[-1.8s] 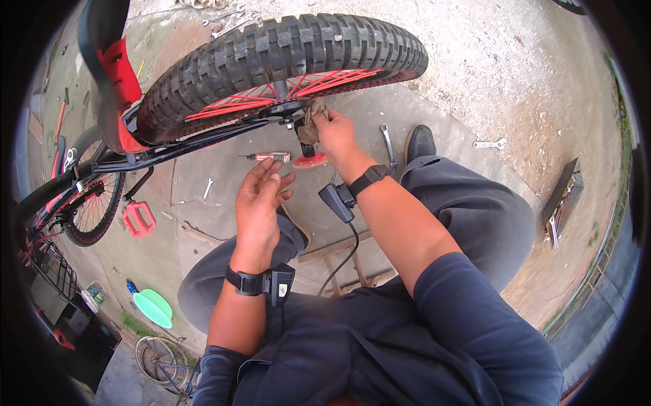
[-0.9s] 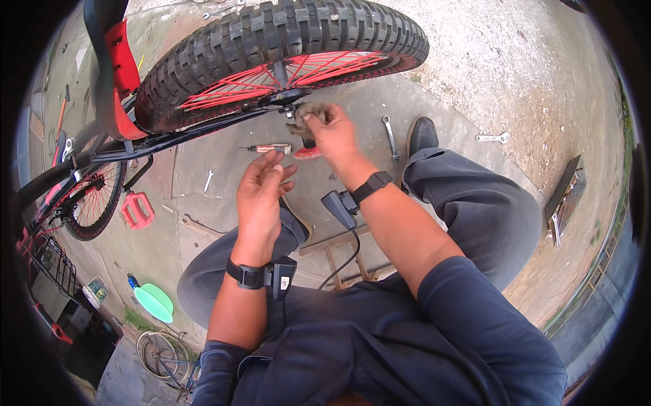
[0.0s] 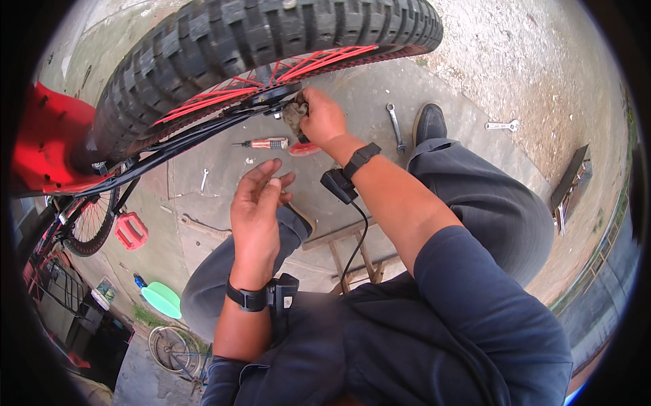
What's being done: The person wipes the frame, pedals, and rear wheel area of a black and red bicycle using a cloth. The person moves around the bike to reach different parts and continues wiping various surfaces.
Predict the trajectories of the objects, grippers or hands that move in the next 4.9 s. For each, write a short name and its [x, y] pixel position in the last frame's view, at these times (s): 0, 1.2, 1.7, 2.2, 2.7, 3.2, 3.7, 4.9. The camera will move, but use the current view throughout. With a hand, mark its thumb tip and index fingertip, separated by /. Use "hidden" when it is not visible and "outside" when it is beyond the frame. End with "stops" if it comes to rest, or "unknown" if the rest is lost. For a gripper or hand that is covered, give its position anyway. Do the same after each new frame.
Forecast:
dirty brown cloth: [295, 116] [306, 103] [304, 102] [325, 118] [328, 120] [314, 123] [323, 145] [294, 129]
left hand: [273, 180]/[273, 163] [280, 181]/[275, 163] [284, 182]/[277, 163] [282, 180]/[274, 160] [284, 177]/[276, 158] [286, 181]/[278, 161] [304, 178]/[292, 160] [299, 127]/[287, 128]
right hand: [305, 114]/[303, 103] [303, 111]/[307, 104] [297, 111]/[303, 104] [320, 105]/[323, 111] [320, 115]/[326, 112] [313, 134]/[311, 126] [313, 144]/[320, 142] [542, 219]/[520, 99]

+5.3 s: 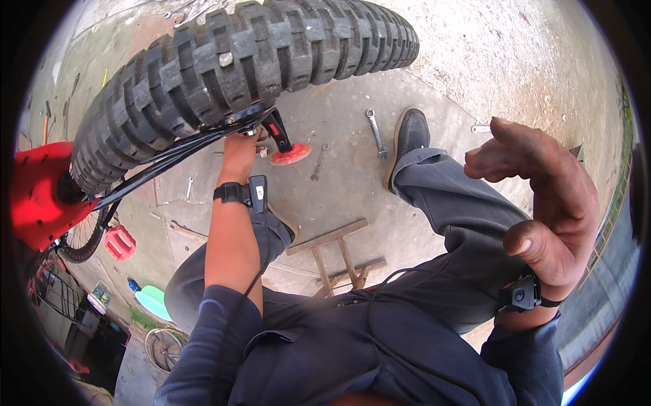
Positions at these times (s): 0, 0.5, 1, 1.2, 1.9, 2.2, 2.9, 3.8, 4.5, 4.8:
dirty brown cloth: [256, 135] [262, 147] [267, 145] [261, 144] [267, 157] [260, 143] [242, 135] [242, 144] [294, 227] [272, 190]
left hand: [260, 127]/[259, 129] [255, 133]/[253, 132] [265, 149]/[257, 148] [253, 147]/[244, 147] [251, 155]/[255, 158] [241, 143]/[247, 139] [216, 148]/[221, 138] [230, 146]/[231, 143] [250, 237]/[251, 209] [241, 212]/[218, 171]
right hand: [496, 293]/[495, 120] [500, 294]/[489, 110] [467, 268]/[471, 113] [448, 249]/[445, 129] [386, 195]/[373, 117] [385, 196]/[369, 125] [403, 196]/[387, 126] [410, 177]/[394, 104] [302, 230]/[278, 185] [267, 188]/[252, 147]

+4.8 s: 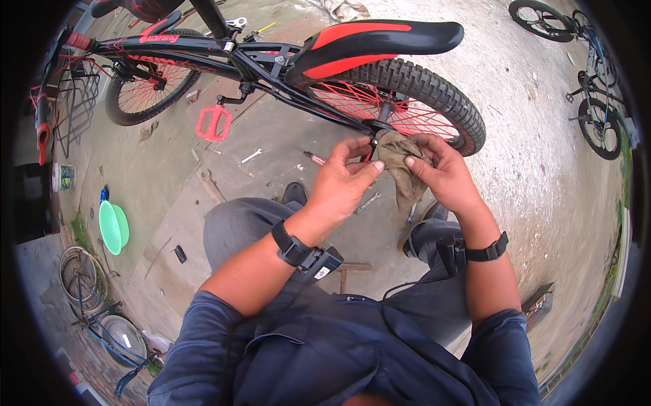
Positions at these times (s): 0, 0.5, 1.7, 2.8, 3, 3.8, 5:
dirty brown cloth: [401, 165] [354, 161] [272, 109] [270, 82] [270, 94] [297, 117] [273, 68]
left hand: [379, 164]/[366, 140] [347, 150]/[344, 136] [254, 71]/[268, 78] [268, 76]/[264, 70] [259, 74]/[254, 64] [294, 105]/[288, 89] [267, 74]/[279, 64]
right hand: [406, 160]/[404, 140] [368, 183]/[364, 152] [368, 176]/[366, 145] [377, 180]/[374, 147] [376, 180]/[373, 145] [378, 181]/[374, 146] [383, 182]/[379, 147]

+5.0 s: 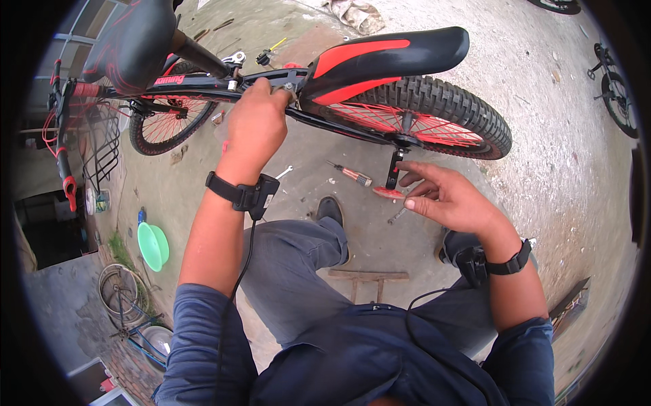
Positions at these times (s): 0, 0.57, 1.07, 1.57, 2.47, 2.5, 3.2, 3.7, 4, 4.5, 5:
dirty brown cloth: [284, 94] [320, 122] [314, 126] [275, 116] [283, 103] [287, 104] [259, 112] [360, 189] [406, 201] [423, 200] [411, 201]
left hand: [279, 101]/[289, 90] [296, 85]/[300, 78] [295, 103]/[295, 99] [266, 102]/[266, 92] [262, 91]/[260, 98] [261, 91]/[261, 98] [253, 100]/[255, 97] [363, 177]/[365, 176] [403, 198]/[409, 187] [398, 204]/[397, 192] [394, 196]/[404, 182]
right hand: [405, 204]/[400, 165] [414, 200]/[408, 159] [411, 200]/[405, 160] [411, 205]/[406, 162] [412, 208]/[405, 166] [414, 208]/[406, 165] [412, 206]/[406, 167] [409, 209]/[403, 162] [407, 210]/[401, 166] [419, 186]/[411, 157] [410, 214]/[402, 177]

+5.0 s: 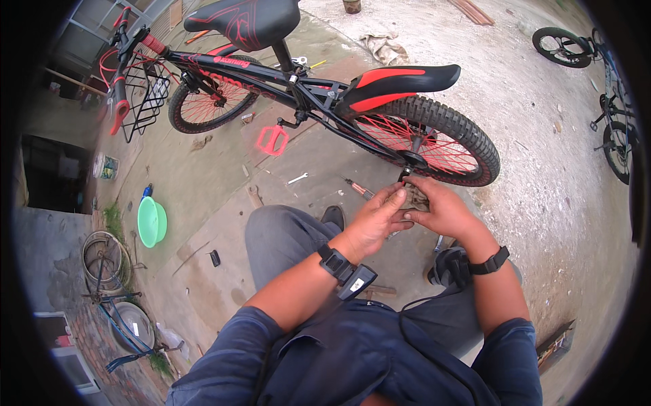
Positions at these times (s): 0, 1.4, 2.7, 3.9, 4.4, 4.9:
dirty brown cloth: [412, 200] [398, 224] [437, 184] [541, 147] [578, 170] [623, 160]
small wooden stool: [374, 294] [374, 294] [374, 294] [373, 296] [292, 284] [340, 350]
left hand: [400, 189]/[408, 186] [398, 214]/[397, 211] [432, 180]/[431, 176] [316, 308]/[313, 306] [299, 358]/[294, 350] outside
right hand: [410, 212]/[407, 182] [409, 248]/[395, 210] [475, 161]/[495, 136] [544, 135]/[541, 130] [581, 160]/[574, 156] [623, 148]/[618, 144]

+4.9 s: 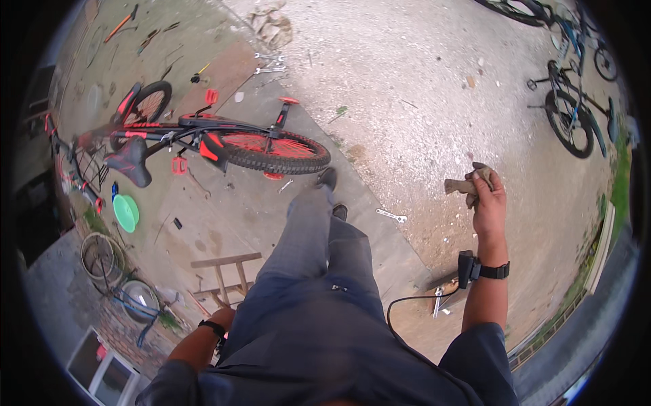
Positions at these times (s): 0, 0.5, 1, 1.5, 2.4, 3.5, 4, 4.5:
dirty brown cloth: [469, 185] [457, 84] outside [252, 26] [271, 42] [237, 56] [223, 64] [226, 61]
small wooden stool: [228, 279] [299, 255] [402, 224] [412, 131] [340, 32] [330, 43] stops
left hand: [243, 319]/[239, 319] [327, 289]/[328, 294] [452, 228]/[454, 234] [450, 95]/[460, 100] [360, 51]/[367, 48] [297, 142]/[296, 149] [250, 126]/[241, 143] [252, 134]/[249, 144]
right hand: [475, 174]/[472, 164] [453, 71]/[448, 69] outside [246, 30]/[248, 35] [263, 47]/[269, 46] [225, 64]/[227, 70] [210, 74]/[212, 81] [221, 70]/[223, 76]

